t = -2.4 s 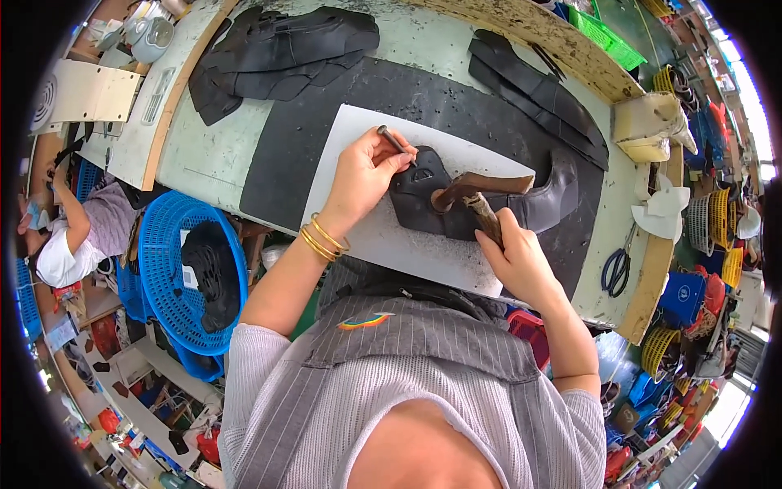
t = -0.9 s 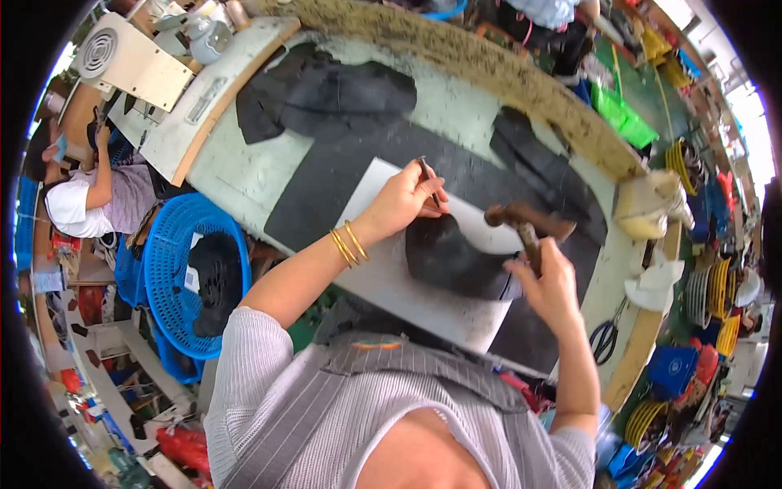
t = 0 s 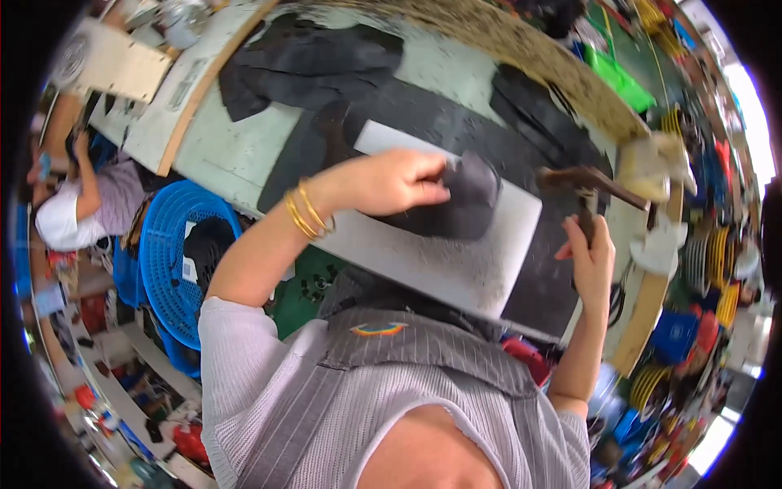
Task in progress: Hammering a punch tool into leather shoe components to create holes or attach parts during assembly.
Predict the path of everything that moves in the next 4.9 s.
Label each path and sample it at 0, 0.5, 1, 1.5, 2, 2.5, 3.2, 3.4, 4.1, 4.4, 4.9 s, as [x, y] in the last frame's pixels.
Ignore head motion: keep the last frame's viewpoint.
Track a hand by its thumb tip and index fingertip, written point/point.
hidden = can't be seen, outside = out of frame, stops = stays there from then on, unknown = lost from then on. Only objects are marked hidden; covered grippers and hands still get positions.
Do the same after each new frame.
wooden-handled hammer: [588, 202] [519, 247] [539, 242] [553, 250] stops
metal punch tool: [449, 178] [456, 201] [264, 116] [255, 123] [359, 220] [411, 263] [432, 209] [436, 204] [435, 187] [437, 195] [442, 197]
black leather shoe upper: [409, 202] [388, 214] [434, 250] stops
black leather shoe upper: [312, 59] [312, 59] [312, 59] [287, 106] [386, 180] [421, 216] [446, 208] [447, 197] [443, 192] [436, 194] [431, 194]
left hand: [439, 186]/[424, 176] [463, 213]/[460, 212] [288, 103]/[290, 107] [280, 108]/[273, 115] [381, 209]/[373, 229] [419, 262]/[434, 241] [452, 214]/[443, 214] [456, 210]/[446, 212] [461, 195]/[454, 201] [465, 203]/[458, 207] [463, 205]/[455, 211]
right hand: [571, 224]/[576, 225] [510, 271]/[523, 274] [524, 259]/[525, 269] [549, 256]/[543, 269] [454, 236]/[440, 225] [458, 262]/[463, 243] [457, 237]/[461, 224] [458, 231]/[465, 218] [473, 236]/[481, 229] [474, 224]/[476, 219] [461, 230]/[465, 231]

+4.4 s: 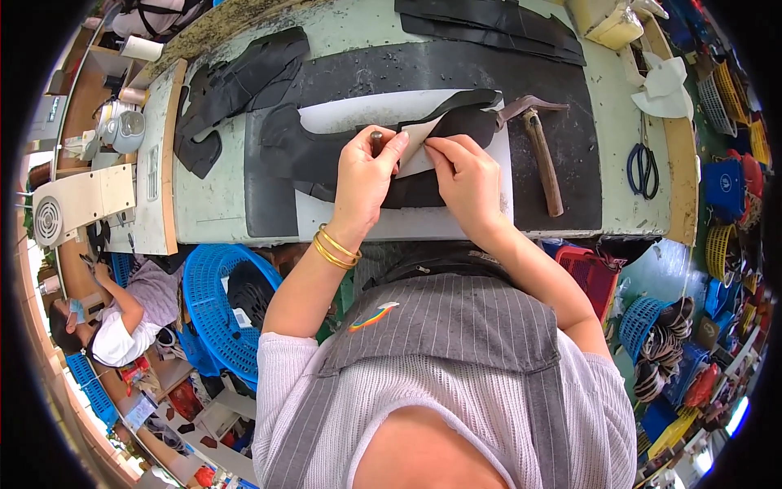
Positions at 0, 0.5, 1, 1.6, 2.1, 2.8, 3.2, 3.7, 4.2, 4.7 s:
wooden-handled hammer: [538, 141] [538, 141] [538, 141] [538, 141] [538, 141] [538, 141] [534, 135] [550, 128] [500, 167] [522, 93]
metal punch tool: [376, 142] [386, 142] [366, 140] [374, 287] [381, 261] [308, 222] [325, 181] [349, 132] [399, 121] [434, 124]
black leather shoe upper: [403, 192] [403, 192] [403, 192] [403, 192] [403, 192] [403, 192] [403, 192] [381, 180] [356, 176] [356, 176]
black leather shoe upper: [379, 142] [376, 144] [382, 143] [403, 216] [377, 234] [365, 172] [221, 99] [236, 93] stops
left hand: [408, 134]/[404, 142] [410, 137]/[407, 147] [393, 133]/[390, 142] [408, 278]/[391, 265] [397, 249]/[407, 252] [330, 206]/[331, 190] [249, 90]/[259, 104] [370, 128]/[387, 128] [418, 126]/[415, 124] [436, 133]/[430, 126]
right hand: [432, 149]/[432, 143] [425, 162]/[427, 161] [522, 214]/[523, 226] [458, 146]/[416, 187] [445, 241]/[408, 207] [423, 186]/[398, 163] [531, 151]/[539, 132] [534, 177]/[547, 154] [506, 202]/[513, 186] [501, 133]/[526, 126]

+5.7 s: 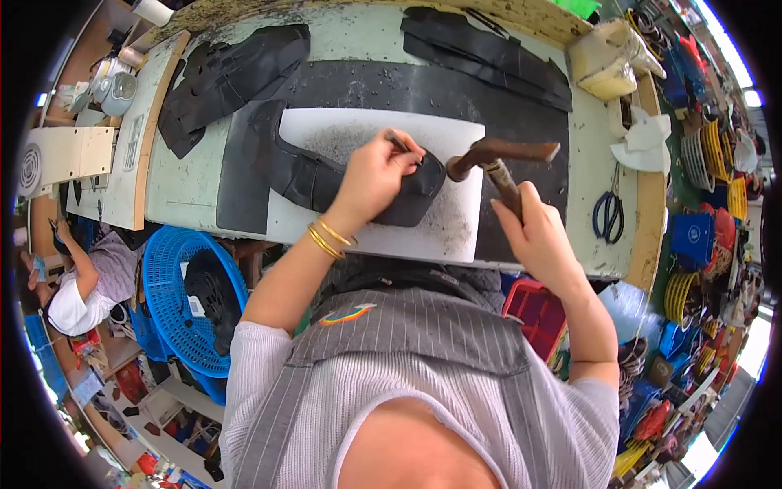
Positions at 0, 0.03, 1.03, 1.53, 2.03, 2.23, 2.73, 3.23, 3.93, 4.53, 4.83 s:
wooden-handled hammer: [499, 174] [501, 175] [564, 185] [409, 186] [410, 164] [463, 42] [424, 168] [434, 156] [455, 122] [512, 57] [546, 88]
metal punch tool: [402, 147] [397, 145] [281, 145] [294, 137] [322, 143] [327, 139] [333, 133] [335, 126] [365, 122] [269, 50] [351, 133]
black leather shoe upper: [332, 186] [332, 186] [332, 196] [449, 178] [424, 177] [424, 177] [424, 177] [424, 177] [444, 184] [474, 97] [486, 55]
black leather shoe upper: [232, 76] [232, 76] [232, 76] [232, 76] [232, 76] [232, 76] [232, 76] [232, 76] [232, 76] [220, 81] [327, 174]
left hand: [414, 153]/[416, 150] [411, 153]/[414, 149] [302, 139]/[296, 136] [322, 136]/[319, 132] [339, 147]/[336, 144] [344, 149]/[341, 145] [346, 139]/[347, 136] [353, 136]/[355, 131] [371, 129]/[364, 129] [277, 58]/[264, 57] [352, 159]/[338, 154]
right hand: [497, 210]/[518, 209] [500, 213]/[521, 214] [550, 209]/[561, 223] [420, 208]/[442, 204] [420, 190]/[445, 187] [431, 102]/[465, 106] [433, 195]/[456, 191] [438, 189]/[460, 182] [455, 156]/[474, 147] [491, 100]/[520, 90] [527, 113]/[531, 114]

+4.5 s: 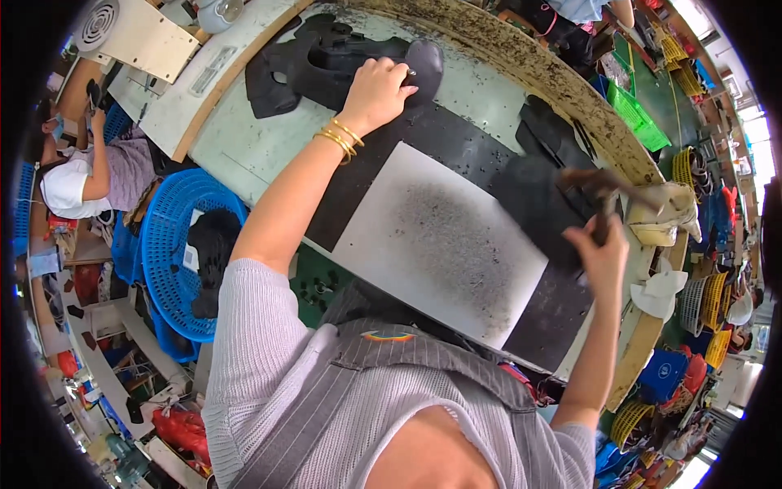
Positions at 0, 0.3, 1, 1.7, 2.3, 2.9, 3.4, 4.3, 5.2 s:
wooden-handled hammer: [605, 205] [617, 244] [519, 307] [545, 303] [552, 309] [559, 315] [591, 309] [480, 281] [508, 249]
metal punch tool: [409, 73] [463, 209] [477, 229] [484, 239] [488, 251] [499, 251] [442, 208] [388, 181] [409, 191]
black leather shoe upper: [544, 205] [571, 173] stops
black leather shoe upper: [348, 71] [426, 233] [412, 246] [412, 246] [412, 246] [420, 258] [458, 268] [473, 287] [473, 287]
left hand: [413, 86]/[401, 77] [455, 233]/[440, 219] [484, 245]/[486, 240] [487, 250]/[491, 248] [491, 258]/[495, 254] [502, 258]/[498, 259] [461, 223]/[450, 219] [404, 190]/[403, 185] [420, 204]/[419, 198]
right hand: [571, 230]/[595, 231] [594, 256]/[594, 256] [512, 324]/[524, 324] [534, 326]/[547, 333] [539, 330]/[552, 336] [542, 339]/[556, 340] [569, 326]/[576, 337] [476, 301]/[491, 301] [505, 275]/[524, 276]

